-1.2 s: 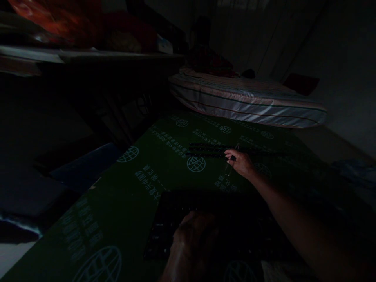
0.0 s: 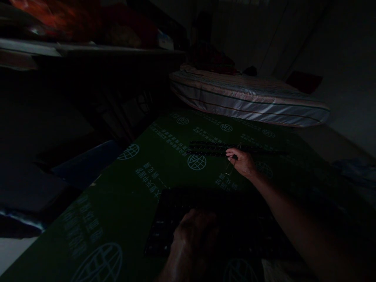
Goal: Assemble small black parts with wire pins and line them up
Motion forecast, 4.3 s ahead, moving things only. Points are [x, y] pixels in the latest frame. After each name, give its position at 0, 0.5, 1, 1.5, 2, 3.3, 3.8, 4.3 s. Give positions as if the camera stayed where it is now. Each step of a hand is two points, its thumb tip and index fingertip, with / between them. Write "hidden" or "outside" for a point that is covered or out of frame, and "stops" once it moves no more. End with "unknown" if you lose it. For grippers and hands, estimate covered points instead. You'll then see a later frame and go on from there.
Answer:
wire keycap puller: [234, 158] [234, 158] [234, 157] [233, 157] [234, 157] [271, 179] [272, 206] [245, 206]
left hand: [213, 228]/[219, 223] [213, 227]/[219, 222] [214, 228]/[220, 221] [214, 228]/[220, 224] [214, 228]/[219, 222] [214, 227]/[218, 221] [207, 218]/[210, 211] [202, 212]/[199, 201]
right hand: [229, 158]/[224, 153] [229, 158]/[224, 152] [229, 157]/[224, 151] [228, 157]/[223, 152] [228, 157]/[224, 152] [254, 175]/[253, 175] [252, 206]/[252, 203] [229, 207]/[231, 213]

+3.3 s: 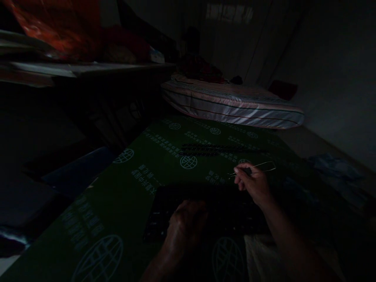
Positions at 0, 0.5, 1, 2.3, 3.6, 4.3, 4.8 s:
wire keycap puller: [248, 171] [249, 191] [228, 194] [217, 199] [223, 201] [229, 198] [233, 196]
left hand: [203, 214]/[207, 209] [197, 206]/[200, 200] [192, 200]/[190, 193] [200, 211]/[204, 205] [210, 210]/[218, 201] [211, 208]/[216, 204] [208, 209]/[213, 199]
right hand: [235, 168]/[236, 169] [233, 192]/[234, 192] [215, 195]/[218, 201] [212, 199]/[209, 197] [217, 203]/[214, 202] [215, 198]/[217, 202] [220, 191]/[215, 189]

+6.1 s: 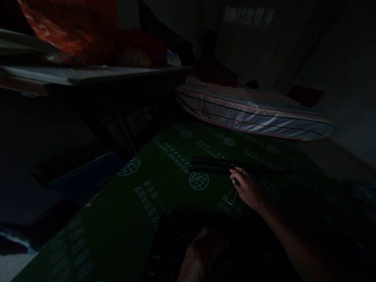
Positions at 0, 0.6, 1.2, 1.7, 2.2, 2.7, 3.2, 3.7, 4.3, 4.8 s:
wire keycap puller: [237, 183] [235, 183] [236, 184] [242, 180] [251, 182] [256, 262] [245, 256] [249, 221] [244, 177] [244, 176]
small black keycap: [231, 172] [230, 172] [230, 173] [235, 173] [239, 176] [229, 239] [223, 236] [232, 210] [237, 173] [237, 174]
left hand: [227, 254]/[228, 238] [228, 256]/[230, 238] [230, 258]/[231, 242] [230, 260]/[231, 241] [222, 258]/[231, 245] [223, 248]/[224, 245] [224, 245]/[225, 245] [220, 242]/[224, 230] [223, 244]/[224, 233] [227, 245]/[227, 238]
right hand: [236, 182]/[230, 181] [235, 183]/[229, 181] [234, 183]/[228, 179] [239, 179]/[234, 173] [241, 180]/[238, 179] [239, 252]/[232, 249] [232, 249]/[223, 246] [237, 217]/[232, 214] [239, 178]/[235, 173] [239, 177]/[234, 171]

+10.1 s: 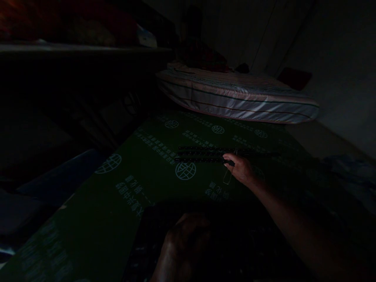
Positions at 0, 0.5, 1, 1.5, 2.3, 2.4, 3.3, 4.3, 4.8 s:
wire keycap puller: [231, 163] [228, 164] [228, 163] [228, 162] [251, 164] [257, 169] [251, 236] [237, 226] [235, 225]
left hand: [206, 233]/[211, 226] [206, 233]/[212, 226] [206, 235]/[211, 228] [205, 233]/[211, 228] [206, 233]/[212, 227] [205, 233]/[211, 227] [188, 218]/[187, 214] [209, 237]/[210, 234] [217, 239]/[225, 224]
right hand: [226, 164]/[222, 158] [225, 164]/[219, 160] [224, 163]/[218, 158] [224, 163]/[218, 157] [241, 160]/[237, 153] [249, 164]/[242, 158] [235, 241]/[231, 236] [220, 229]/[224, 227] [226, 225]/[226, 223]

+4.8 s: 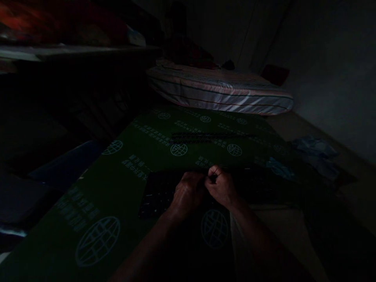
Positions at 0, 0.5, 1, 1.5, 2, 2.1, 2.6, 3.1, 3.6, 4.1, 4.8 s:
wire keycap puller: [213, 178] [211, 176] [216, 173] [221, 172] [222, 172] [222, 171] [219, 177] [211, 184] stops
small black keycap: hidden hidden hidden hidden [210, 172] [208, 171] [206, 175] [200, 175] [198, 176] stops
right hand: [207, 178]/[208, 177] [206, 176]/[206, 173] [210, 174]/[212, 173] [212, 171]/[215, 174] [213, 169]/[209, 164] [215, 168]/[210, 161] [211, 173]/[206, 169] [205, 181]/[199, 177] [205, 184]/[196, 178] stops

